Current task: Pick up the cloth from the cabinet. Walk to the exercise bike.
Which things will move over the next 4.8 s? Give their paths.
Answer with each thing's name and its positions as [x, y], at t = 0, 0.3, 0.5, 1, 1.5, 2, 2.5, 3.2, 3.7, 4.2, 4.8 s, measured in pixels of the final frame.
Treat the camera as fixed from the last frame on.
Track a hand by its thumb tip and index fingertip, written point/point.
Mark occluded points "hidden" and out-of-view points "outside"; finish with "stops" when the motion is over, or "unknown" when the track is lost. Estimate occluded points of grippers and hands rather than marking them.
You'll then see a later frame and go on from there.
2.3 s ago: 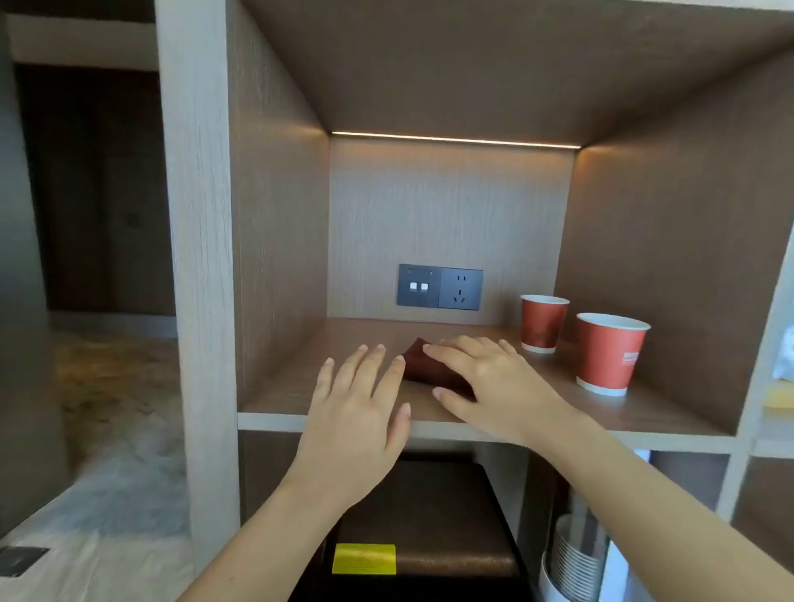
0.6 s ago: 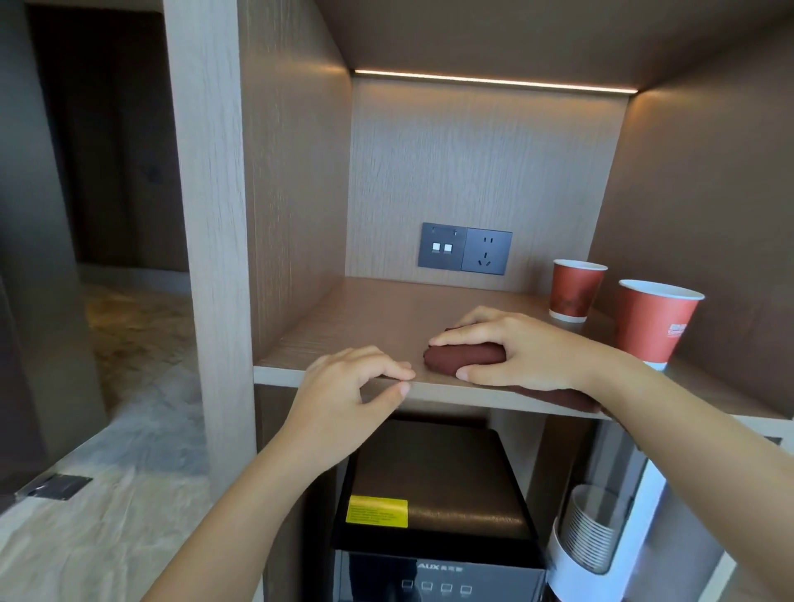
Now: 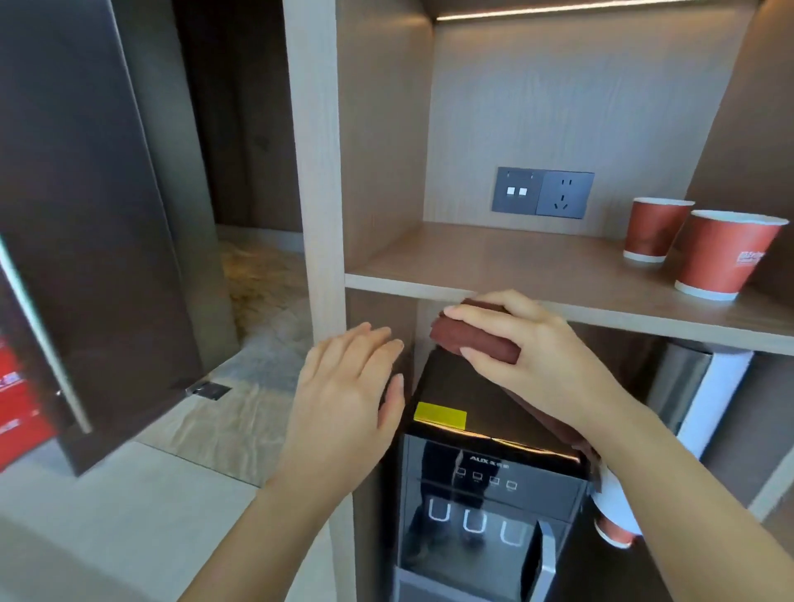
dark brown folded cloth: [479, 340] [377, 400] [222, 452] hidden hidden hidden hidden hidden hidden hidden hidden
left hand: [394, 382]/[396, 353] [291, 449]/[291, 413] [102, 522]/[118, 476] unknown
right hand: [462, 350]/[441, 303] [350, 412]/[337, 350] [191, 474]/[176, 405] unknown

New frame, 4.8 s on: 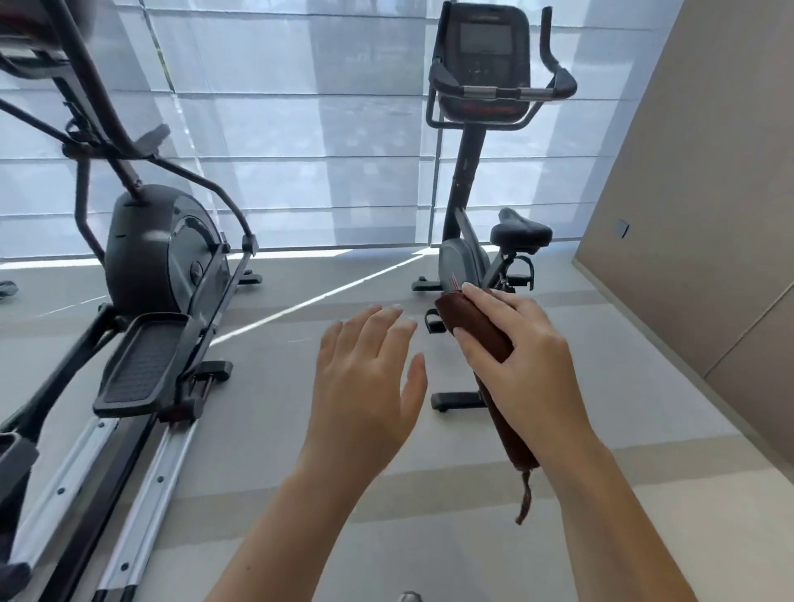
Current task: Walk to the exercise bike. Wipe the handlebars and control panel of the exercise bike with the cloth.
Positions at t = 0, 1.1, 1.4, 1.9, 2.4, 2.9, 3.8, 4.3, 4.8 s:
dark brown folded cloth: [480, 333] [365, 116] [388, 109] [431, 93] [435, 71] [443, 63] [453, 72] [449, 66] [444, 55]
left hand: [414, 353]/[405, 328] [343, 120]/[345, 118] [369, 116]/[369, 113] [417, 95]/[419, 95] [421, 84]/[424, 76] [432, 75]/[435, 71] [433, 76]/[436, 71] [435, 86]/[435, 68] [435, 86]/[434, 66]
right hand: [455, 331]/[464, 281] [356, 115]/[361, 100] [381, 109]/[385, 95] [426, 94]/[432, 82] [431, 72]/[436, 61] [438, 66]/[439, 57] [450, 80]/[444, 67] [446, 71]/[442, 59] [439, 60]/[438, 48]

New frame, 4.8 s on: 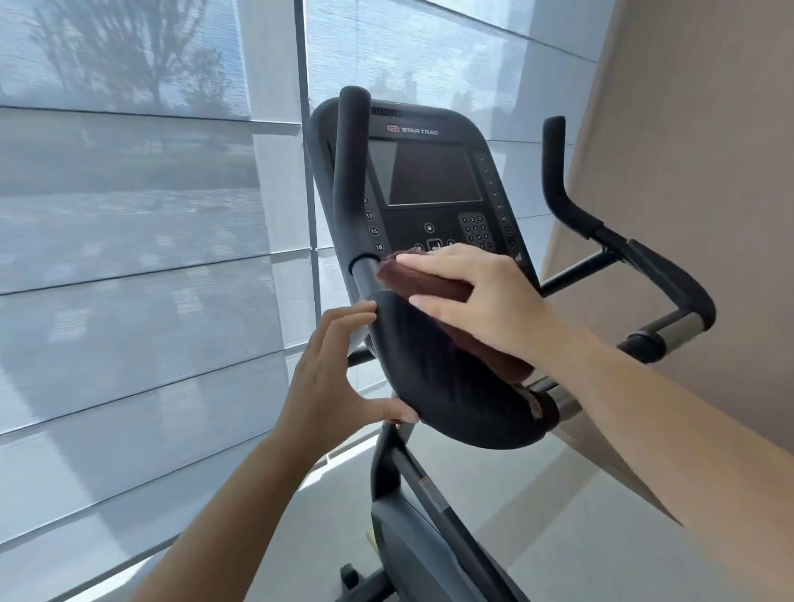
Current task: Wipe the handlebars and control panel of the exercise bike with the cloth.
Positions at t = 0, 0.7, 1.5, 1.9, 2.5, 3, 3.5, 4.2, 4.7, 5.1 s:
dark brown folded cloth: [432, 285] [396, 302] [383, 354] [368, 329] [442, 386] [479, 423] [450, 347] [474, 356] [416, 280] [391, 197]
left hand: [430, 419]/[381, 313] [375, 361]/[372, 281] [361, 299]/[382, 272] [359, 292]/[382, 272] [379, 319]/[398, 282] [377, 319]/[396, 298] [381, 321]/[393, 288] [379, 329]/[392, 292] [357, 306]/[375, 286] [356, 270]/[345, 192]
right hand: [413, 303]/[395, 259] [382, 315]/[375, 274] [366, 387]/[365, 350] [355, 360]/[354, 328] [428, 415]/[418, 365] [477, 453]/[451, 423] [429, 365]/[414, 321] [459, 369]/[445, 324] [399, 277]/[399, 252] [376, 190]/[376, 158]

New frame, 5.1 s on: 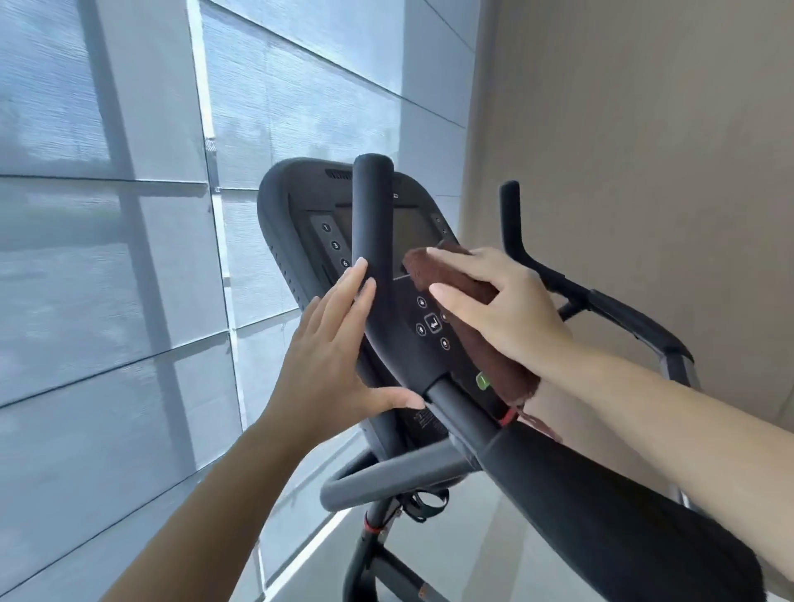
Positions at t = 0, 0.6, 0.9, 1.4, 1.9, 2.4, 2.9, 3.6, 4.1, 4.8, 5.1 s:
dark brown folded cloth: [457, 290] [450, 309] [416, 217] [421, 222] [440, 347] [367, 277] [355, 246] [353, 269] [321, 214] [426, 409] [431, 368]
left hand: [426, 394]/[370, 283] [417, 384]/[363, 268] [408, 380]/[361, 266] [398, 369]/[362, 272] [359, 344]/[359, 276] [343, 318]/[351, 293] [344, 314]/[350, 297] [342, 317]/[349, 298] [343, 315]/[347, 294] [338, 316]/[348, 295] [324, 317]/[330, 294]
right hand: [434, 283]/[426, 242] [425, 322]/[405, 278] [389, 208]/[390, 157] [395, 220]/[400, 173] [431, 369]/[399, 327] [355, 290]/[355, 250] [347, 266]/[344, 227] [349, 291]/[342, 251] [301, 220]/[316, 186] [416, 431]/[413, 409] [414, 373]/[431, 319]

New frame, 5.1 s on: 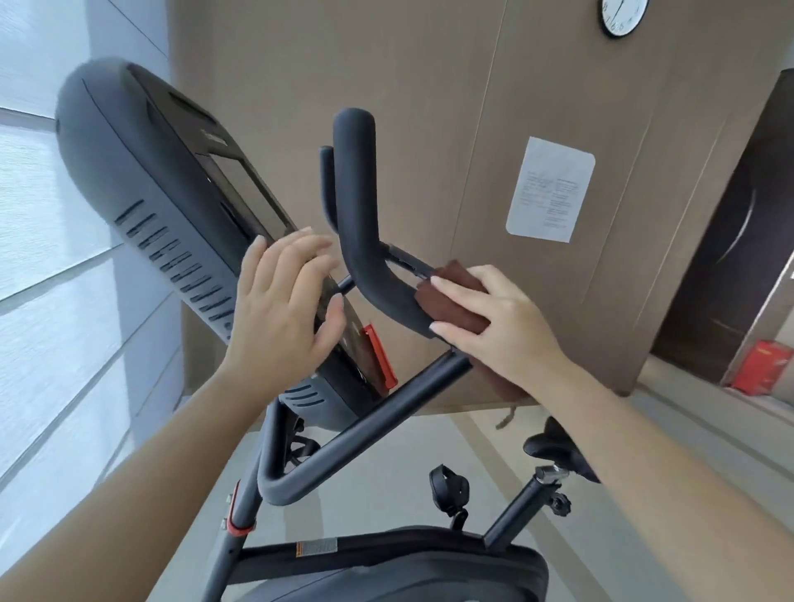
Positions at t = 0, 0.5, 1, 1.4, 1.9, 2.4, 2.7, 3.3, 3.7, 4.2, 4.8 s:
dark brown folded cloth: [457, 304] [559, 348] [554, 343] [568, 352] [573, 353] [542, 333] [545, 334] [526, 329] [524, 321] [531, 328] [532, 334]
left hand: [329, 285]/[328, 260] [471, 356]/[463, 322] [528, 344]/[504, 333] [526, 341]/[507, 337] [564, 354]/[545, 356] [558, 350]/[540, 352] [557, 356]/[538, 352] [557, 349]/[544, 351] [560, 350]/[541, 354] stops
right hand: [441, 313]/[440, 269] [543, 359]/[526, 327] [539, 348]/[525, 323] [557, 357]/[545, 334] [566, 359]/[551, 336] [536, 342]/[527, 321] [543, 342]/[528, 325] [534, 331]/[509, 323] [537, 316]/[505, 318] [543, 334]/[517, 322] [538, 337]/[525, 336]

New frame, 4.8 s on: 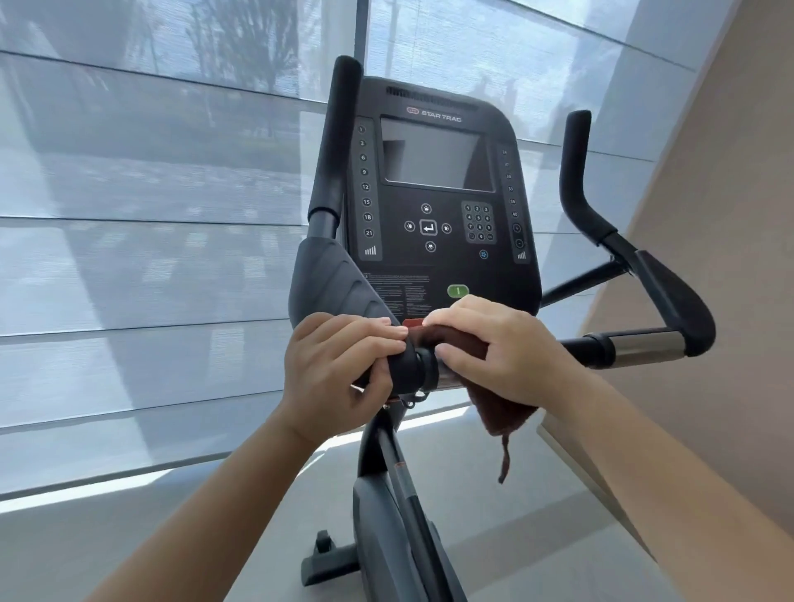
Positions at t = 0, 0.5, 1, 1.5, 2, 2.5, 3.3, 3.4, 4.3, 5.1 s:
dark brown folded cloth: [466, 353] [467, 351] [450, 352] [460, 352] [444, 355] [540, 355] [633, 344] [625, 343] [658, 337] hidden
left hand: [381, 335]/[398, 344] [384, 336]/[398, 344] [381, 339]/[396, 347] [381, 336]/[395, 345] [396, 338]/[396, 350] [408, 352]/[415, 354] [578, 356]/[570, 353] [577, 353]/[569, 350] [589, 362]/[583, 346] [596, 364]/[597, 333]
right hand: [438, 341]/[421, 322] [460, 339]/[442, 315] [422, 371]/[436, 335] [427, 370]/[439, 336] [435, 349]/[435, 321] [538, 334]/[526, 318] [628, 325]/[605, 312] [617, 326]/[594, 314] [639, 344]/[643, 320] unknown

